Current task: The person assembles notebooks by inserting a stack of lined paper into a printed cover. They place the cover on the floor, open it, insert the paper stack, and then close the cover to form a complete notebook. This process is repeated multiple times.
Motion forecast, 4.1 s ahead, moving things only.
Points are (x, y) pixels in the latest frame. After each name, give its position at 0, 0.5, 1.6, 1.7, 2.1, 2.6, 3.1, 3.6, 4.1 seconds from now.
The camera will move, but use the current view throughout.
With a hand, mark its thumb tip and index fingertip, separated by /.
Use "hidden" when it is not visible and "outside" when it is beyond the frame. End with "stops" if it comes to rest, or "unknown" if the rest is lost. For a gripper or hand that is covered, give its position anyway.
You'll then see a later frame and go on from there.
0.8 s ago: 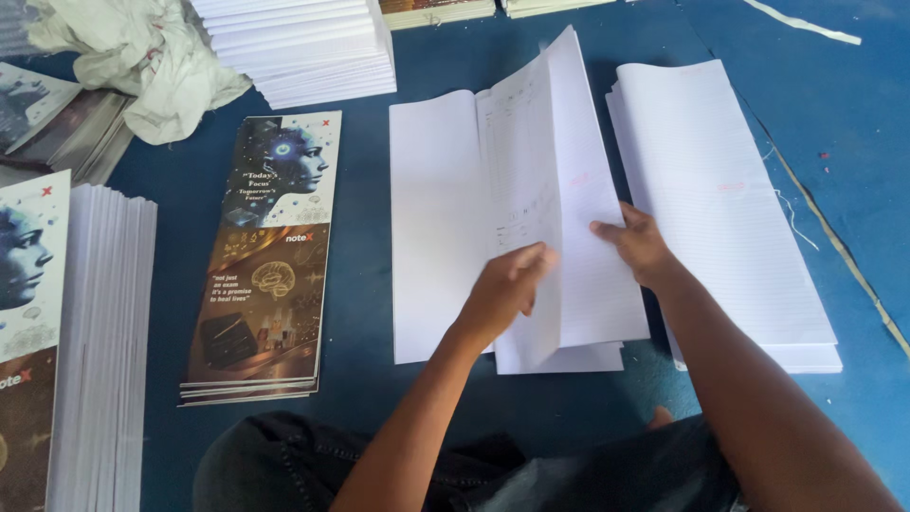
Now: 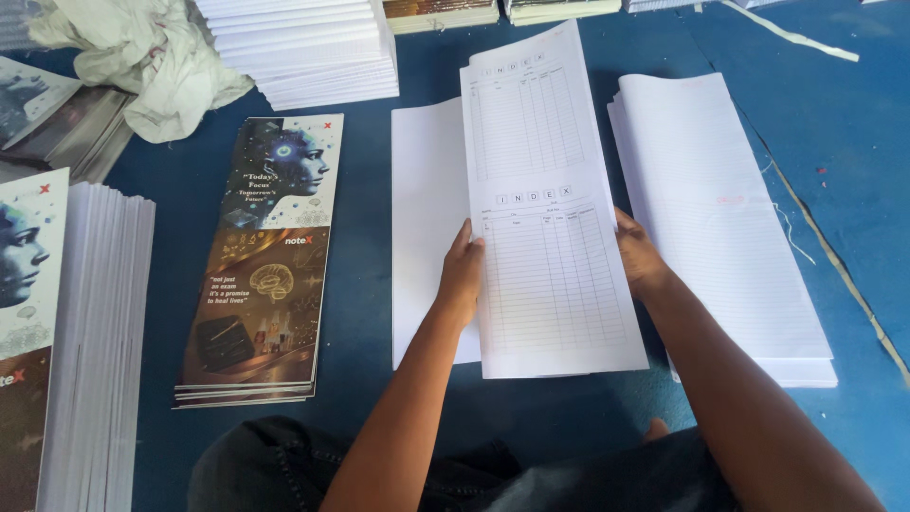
folded paper stack with index page: (547, 208) (538, 195) (536, 189) (536, 188) (534, 188) (527, 191) (524, 192) (524, 201) (533, 230)
left hand: (481, 241)/(476, 221) (473, 234)/(463, 210) (470, 226)/(462, 202) (470, 226)/(462, 201) (467, 221)/(468, 201) (454, 204)/(462, 210) (468, 207)/(473, 212) (478, 207)/(481, 204) (483, 222)/(484, 226)
right hand: (590, 212)/(578, 210) (583, 210)/(572, 207) (581, 214)/(567, 206) (577, 218)/(566, 206) (574, 217)/(564, 209) (573, 220)/(564, 205) (570, 220)/(563, 210) (568, 221)/(571, 207) (573, 243)/(569, 238)

